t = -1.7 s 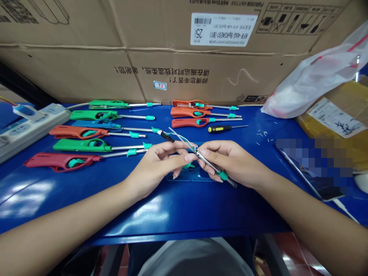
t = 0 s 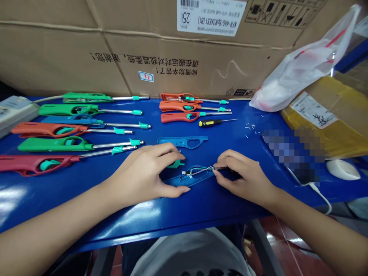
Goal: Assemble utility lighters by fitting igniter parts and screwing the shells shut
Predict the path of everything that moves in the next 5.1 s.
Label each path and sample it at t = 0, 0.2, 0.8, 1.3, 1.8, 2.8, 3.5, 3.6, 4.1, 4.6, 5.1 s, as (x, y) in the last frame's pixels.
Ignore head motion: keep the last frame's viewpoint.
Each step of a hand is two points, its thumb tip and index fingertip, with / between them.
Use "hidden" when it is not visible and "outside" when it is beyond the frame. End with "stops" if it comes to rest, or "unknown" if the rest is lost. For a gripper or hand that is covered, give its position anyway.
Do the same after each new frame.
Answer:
blue lighter shell half: (190, 179) (190, 179) (190, 174) (189, 174) (189, 173) (186, 171) (184, 173) (185, 173) (186, 172) (186, 170) (190, 170)
metal nozzle tube with wired igniter: (215, 169) (216, 171) (213, 170) (211, 169) (211, 169) (206, 169) (197, 173) (197, 173) (206, 169) stops
left hand: (187, 185)/(185, 161) (184, 191)/(187, 168) (181, 183)/(186, 170) (180, 183)/(186, 169) (179, 182)/(185, 168) (173, 177)/(180, 164) (178, 176)/(178, 172) (178, 176)/(178, 173) (177, 175)/(178, 173) (178, 175)/(179, 172) (177, 175)/(187, 177)
right hand: (216, 171)/(215, 171) (218, 173)/(216, 175) (218, 173)/(212, 173) (222, 168)/(210, 171) (219, 167)/(208, 171) (205, 169)/(209, 168) (199, 170)/(196, 174) (199, 169)/(195, 173) (203, 177)/(200, 174) (207, 171)/(204, 167) (210, 169)/(205, 171)

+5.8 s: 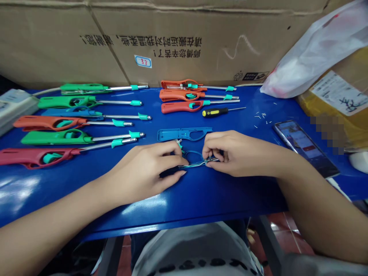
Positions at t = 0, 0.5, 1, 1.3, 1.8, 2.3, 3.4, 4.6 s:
blue lighter shell half: (191, 162) (192, 161) (193, 160) (192, 161) (191, 160) (191, 160) (186, 161) (181, 161)
metal nozzle tube with wired igniter: (209, 160) (208, 159) (209, 159) (209, 158) (209, 158) (209, 158) (207, 157) (195, 158)
left hand: (181, 171)/(189, 167) (183, 170)/(188, 169) (185, 172)/(188, 168) (184, 169)/(185, 169) (185, 168)/(186, 169) (184, 168)/(185, 169) (177, 162)/(182, 159) (178, 154)/(186, 153)
right hand: (212, 161)/(208, 163) (211, 161)/(209, 165) (209, 162)/(208, 162) (210, 162)/(208, 162) (211, 160)/(208, 161) (211, 161)/(205, 162) (207, 164)/(205, 167) (197, 154)/(194, 152)

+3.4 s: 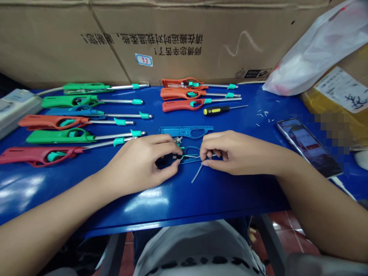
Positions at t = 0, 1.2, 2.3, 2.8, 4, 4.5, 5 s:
metal nozzle tube with wired igniter: (208, 156) (196, 157) (195, 157) (194, 160) (193, 162) (195, 161) (200, 155)
clear gas tank with valve: (176, 140) (176, 140) hidden hidden hidden hidden (168, 141)
left hand: (178, 160)/(183, 157) (179, 152)/(187, 151) (180, 155)/(184, 149) (180, 154)/(186, 150) (179, 156)/(186, 150) (180, 158)/(186, 146) (172, 149)/(177, 140)
right hand: (208, 162)/(206, 165) (198, 152)/(195, 151) (199, 149)/(185, 153) (199, 151)/(186, 152) (201, 156)/(184, 156) (200, 163)/(184, 159) (199, 150)/(181, 143)

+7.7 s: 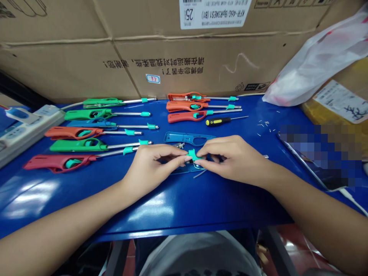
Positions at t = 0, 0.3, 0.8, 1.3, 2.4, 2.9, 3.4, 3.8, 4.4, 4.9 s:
blue lighter shell half: (183, 169) (189, 164) (181, 162) (182, 164) stops
metal nozzle tube with wired igniter: (206, 169) (209, 163) (204, 163) (201, 165) (200, 166) stops
teal plastic trigger: (193, 155) (202, 158) (196, 156) (194, 160) (192, 161) stops
left hand: (191, 158)/(190, 157) (188, 164)/(191, 159) (176, 169)/(180, 153) (180, 168)/(186, 159) stops
right hand: (197, 163)/(196, 159) (212, 160)/(213, 165) (206, 158)/(208, 162) (204, 162)/(204, 167) (201, 162)/(205, 167) stops

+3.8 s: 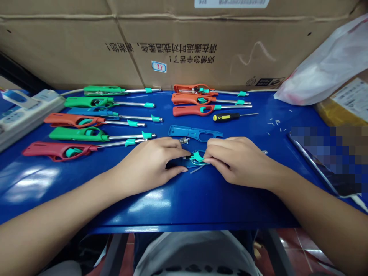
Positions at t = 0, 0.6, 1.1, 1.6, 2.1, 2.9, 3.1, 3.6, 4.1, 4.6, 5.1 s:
metal nozzle tube with wired igniter: (206, 163) (205, 163) (204, 162) (205, 164) (206, 164) (205, 164) (205, 164) (214, 164) (214, 158) stops
left hand: (185, 167)/(192, 157) (186, 166)/(191, 157) (186, 167)/(191, 157) (186, 166)/(192, 157) (187, 166)/(202, 157) (185, 166)/(201, 155) (194, 166)/(197, 149) (195, 165)/(199, 156) (196, 159)/(199, 146) (190, 160)/(190, 158) (192, 164)/(191, 162)
right hand: (206, 158)/(210, 163) (206, 160)/(210, 165) (206, 158)/(208, 163) (207, 160)/(207, 166) (209, 160)/(212, 167) (207, 160)/(210, 165) (206, 163)/(212, 167) (214, 159)/(206, 148) (214, 161)/(203, 151) (216, 158)/(212, 159) (208, 160)/(210, 158)

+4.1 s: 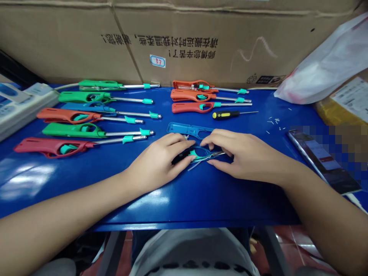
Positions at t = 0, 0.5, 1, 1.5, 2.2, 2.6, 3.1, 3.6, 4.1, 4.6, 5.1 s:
blue lighter shell half: (190, 156) (188, 156) (188, 157) (180, 160) (181, 161) (186, 161) (190, 161) stops
teal plastic trigger: (195, 156) (195, 154) (196, 155) (193, 154) (195, 155) (199, 155) (201, 156) (202, 155) (202, 156) (203, 154) (204, 154)
clear gas tank with valve: (186, 137) (186, 137) (186, 137) (174, 139) (179, 151) (183, 148) (184, 154) (183, 156) (184, 156) (187, 156) (189, 155)
left hand: (195, 157)/(198, 144) (189, 158)/(188, 156) (191, 162)/(189, 159) (176, 142)/(175, 137) (180, 153)/(181, 152) (184, 152)/(183, 149) (184, 161)/(184, 158) (184, 163)/(185, 159) (184, 162)/(186, 159) (188, 161)/(189, 159) (187, 160)/(190, 157)
right hand: (213, 159)/(201, 148) (215, 156)/(211, 157) (207, 158)/(209, 156) (205, 166)/(201, 167) (205, 157)/(200, 158) (210, 150)/(206, 149) (225, 153)/(219, 153) (224, 156)/(218, 157) (214, 157)/(218, 157) (211, 168)/(209, 170) (209, 155)/(205, 158)

